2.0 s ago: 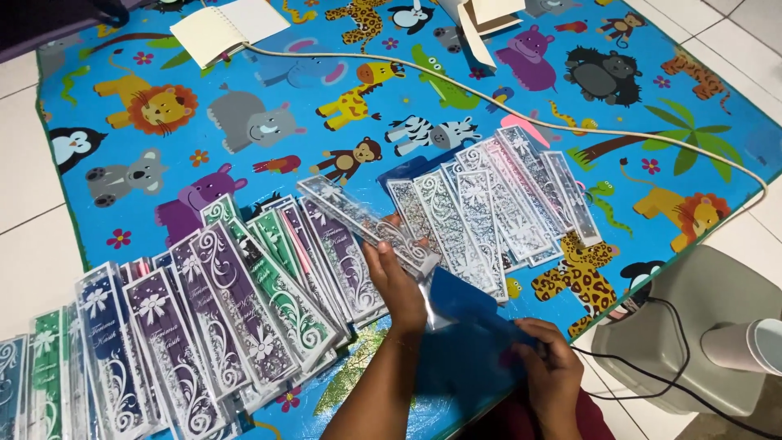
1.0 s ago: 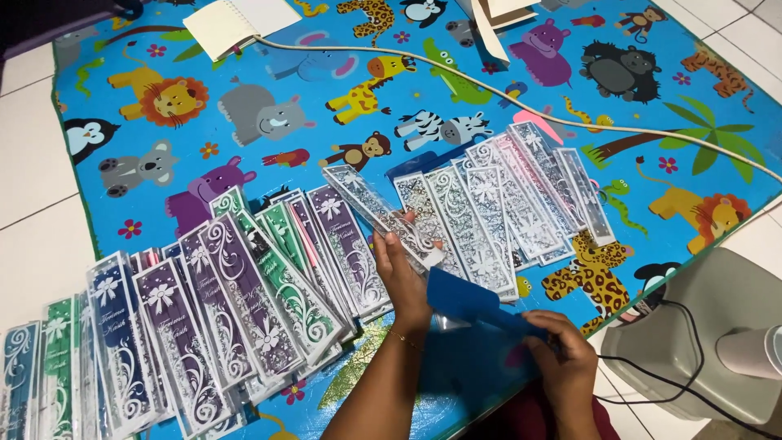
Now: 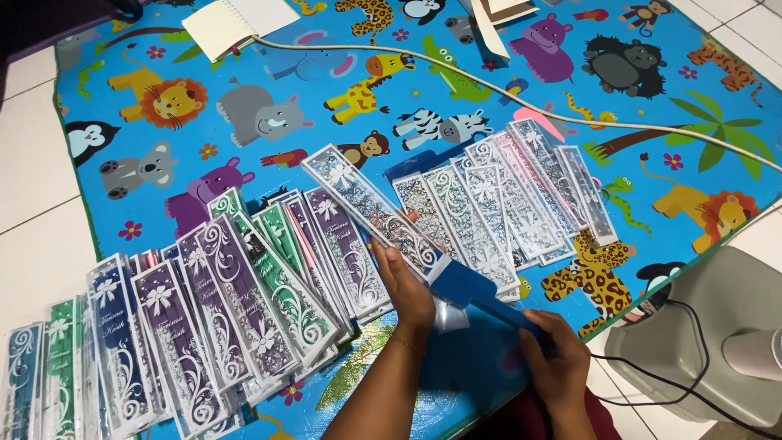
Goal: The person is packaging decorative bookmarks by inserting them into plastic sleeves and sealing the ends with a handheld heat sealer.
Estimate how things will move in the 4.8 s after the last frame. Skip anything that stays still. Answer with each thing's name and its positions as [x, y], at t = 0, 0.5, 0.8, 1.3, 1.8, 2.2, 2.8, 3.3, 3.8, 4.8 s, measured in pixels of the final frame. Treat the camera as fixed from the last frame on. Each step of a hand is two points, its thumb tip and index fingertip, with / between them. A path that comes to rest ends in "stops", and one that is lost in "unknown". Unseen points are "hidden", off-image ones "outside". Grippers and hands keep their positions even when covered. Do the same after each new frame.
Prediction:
blue spatula: [491, 303] [484, 307] [457, 298] [453, 296] [453, 296] [453, 295] [425, 273] stops
left hand: [386, 252]/[370, 236] [393, 253]/[374, 239] [394, 249]/[385, 230] [393, 245]/[406, 224] [394, 246]/[416, 231] [395, 246]/[415, 227] [385, 247]/[428, 236] stops
right hand: [524, 332]/[527, 312] [512, 338]/[516, 319] [478, 351]/[488, 321] [482, 357]/[486, 329] [482, 357]/[482, 331] [480, 356]/[481, 330] [448, 338]/[451, 302] [463, 338]/[466, 314] [469, 340]/[463, 322] [471, 340]/[463, 321]

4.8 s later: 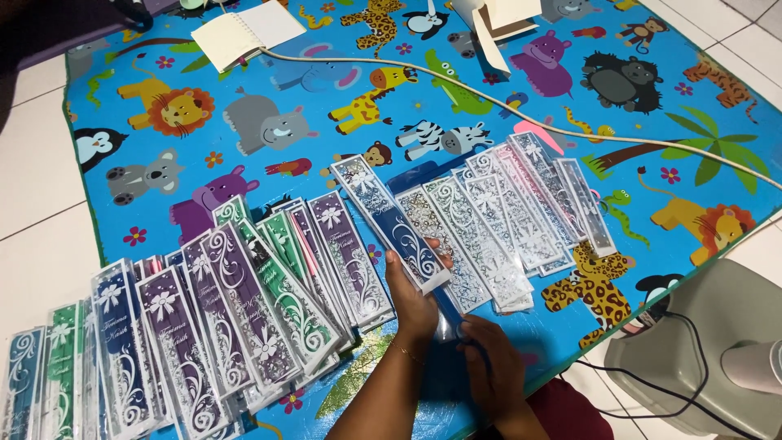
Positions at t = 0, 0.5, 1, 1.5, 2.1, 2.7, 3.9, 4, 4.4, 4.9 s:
clear plastic sleeve with white bow and swirls: [391, 222] [390, 222] [392, 223] [396, 221] [412, 221] [418, 220] [440, 227] [441, 230] [443, 233] [447, 234]
blue spatula: [425, 276] [425, 276] [425, 276] [426, 273] [423, 244] [419, 225] [440, 226] [441, 229] stops
left hand: [388, 252]/[429, 243] [389, 253]/[430, 242] [389, 252]/[429, 243] [394, 252]/[428, 240] [410, 253]/[437, 244] [417, 254]/[441, 240] [430, 262]/[457, 240] [426, 258]/[456, 236] [431, 258]/[456, 236] [433, 259]/[460, 235]
right hand: [472, 347]/[464, 328] [472, 346]/[465, 328] [472, 346]/[464, 328] [470, 342]/[463, 326] [461, 319]/[465, 295] [459, 304]/[471, 272] [472, 310]/[474, 286] [475, 311]/[477, 288] [472, 312]/[474, 292] [473, 311]/[474, 294]

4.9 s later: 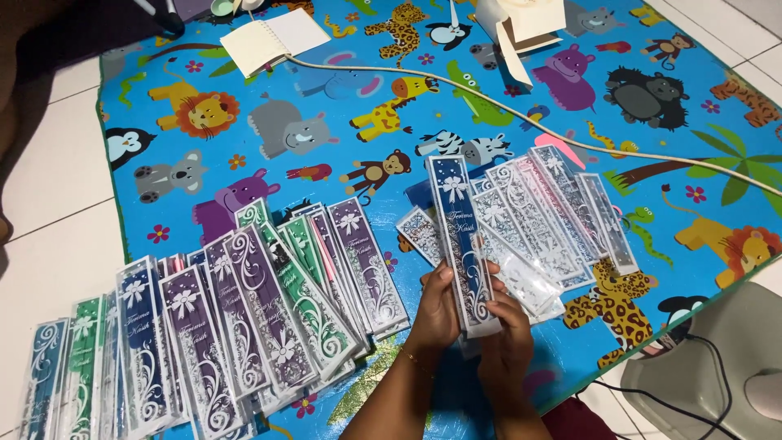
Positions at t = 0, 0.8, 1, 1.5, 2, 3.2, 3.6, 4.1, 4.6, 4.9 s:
clear plastic sleeve with white bow and swirls: [464, 244] [459, 245] [458, 246] [459, 247] [459, 247] [449, 243] [448, 243] [455, 239] [516, 216] [510, 215]
blue spatula: [464, 241] [459, 242] [458, 242] [459, 243] [459, 244] [449, 241] [448, 240] [455, 237] [516, 213] [510, 213]
left hand: [451, 269]/[478, 247] [445, 268]/[477, 254] [440, 266]/[481, 256] [448, 269]/[476, 246] [442, 261]/[476, 243] [428, 262]/[471, 244] [426, 259]/[476, 259] [435, 266]/[481, 247] [491, 295]/[497, 267] [500, 294]/[502, 271]
right hand: [489, 324]/[490, 307] [479, 326]/[486, 307] [478, 326]/[485, 307] [485, 324]/[487, 308] [496, 323]/[491, 305] [469, 325]/[475, 306] [468, 327]/[476, 304] [477, 322]/[477, 308] [517, 303]/[524, 282] [519, 291]/[522, 277]

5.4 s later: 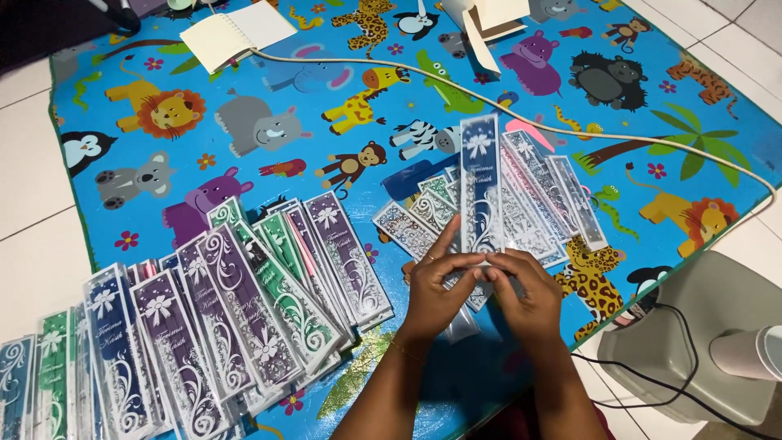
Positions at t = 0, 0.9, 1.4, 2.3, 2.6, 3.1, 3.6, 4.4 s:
clear plastic sleeve with white bow and swirls: [481, 189] [473, 178] [464, 202] [424, 224] [427, 226] [425, 234] [415, 240] [423, 232]
blue spatula: [481, 188] [473, 177] [464, 199] [424, 222] [427, 224] [423, 231] [413, 238] [421, 230]
left hand: [478, 269]/[484, 256] [464, 259]/[472, 252] [443, 263]/[420, 207] [406, 242]/[457, 232] [414, 251]/[454, 238] [425, 259]/[435, 228] [379, 243]/[431, 220] [410, 241]/[445, 216]
right hand: [492, 268]/[490, 255] [482, 259]/[476, 255] [475, 280]/[472, 272] [447, 307]/[449, 291] [439, 309]/[445, 286] [443, 318]/[461, 286] [448, 313]/[448, 295] [466, 304]/[486, 268]

